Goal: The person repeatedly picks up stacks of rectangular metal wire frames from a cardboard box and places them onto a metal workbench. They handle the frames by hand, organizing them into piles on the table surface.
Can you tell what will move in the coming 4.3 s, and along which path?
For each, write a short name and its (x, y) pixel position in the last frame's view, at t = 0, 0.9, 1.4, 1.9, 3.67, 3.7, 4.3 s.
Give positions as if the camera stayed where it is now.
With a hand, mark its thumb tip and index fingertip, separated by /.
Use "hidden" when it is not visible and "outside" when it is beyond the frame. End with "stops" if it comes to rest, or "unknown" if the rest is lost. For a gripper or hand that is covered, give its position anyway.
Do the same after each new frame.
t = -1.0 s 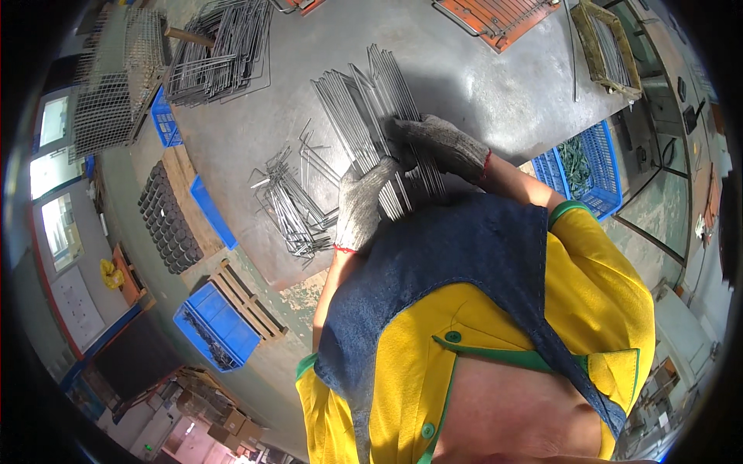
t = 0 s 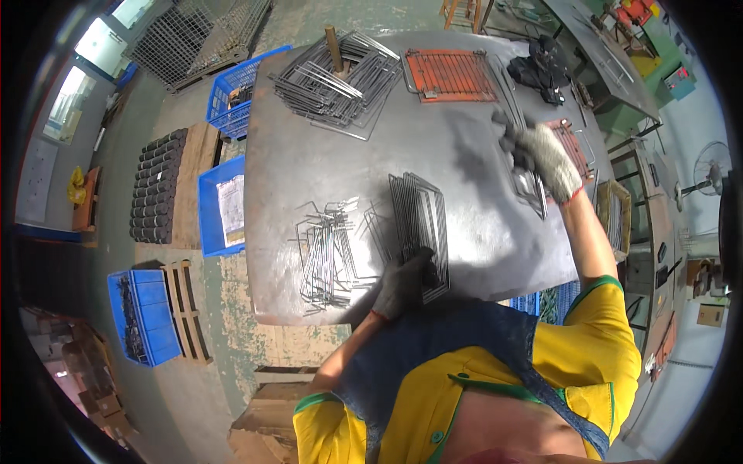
small bunch of rectangular wire frames: (519, 142) (342, 63) hidden hidden hidden hidden hidden
large stack of rectangular wire frames: (418, 232) (403, 211) (424, 205) (448, 233) (440, 243) stops
left hand: (430, 253)/(431, 263) (408, 242)/(409, 257) (436, 241)/(432, 229) (460, 263)/(462, 262) (439, 266)/(441, 263) stops
right hand: (507, 128)/(497, 120) (367, 58)/(362, 60) (465, 149)/(454, 158) (457, 235)/(449, 242) (456, 237)/(447, 238) (459, 236)/(449, 237) (433, 244)/(431, 251)

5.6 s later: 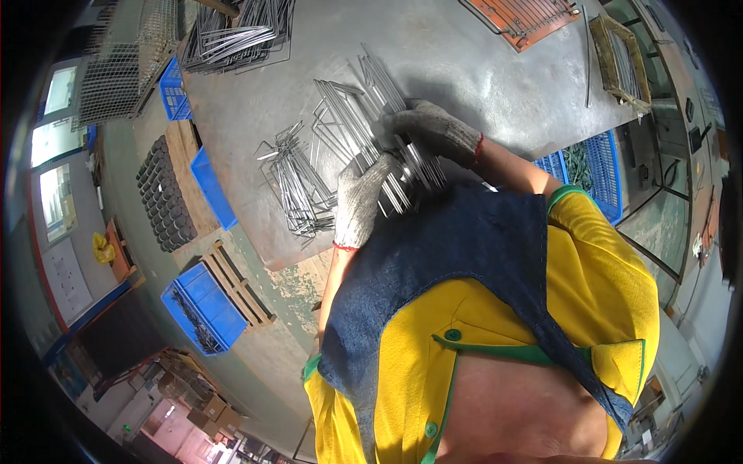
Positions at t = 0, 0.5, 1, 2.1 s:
large stack of rectangular wire frames: (378, 133) (378, 135) (382, 130) (400, 117)
left hand: (386, 160)/(390, 153) (390, 160)/(392, 154) (386, 158)/(395, 155) (363, 147)/(388, 150)
right hand: (380, 124)/(379, 126) (375, 136)/(375, 136) (383, 127)/(383, 128) (434, 101)/(410, 111)

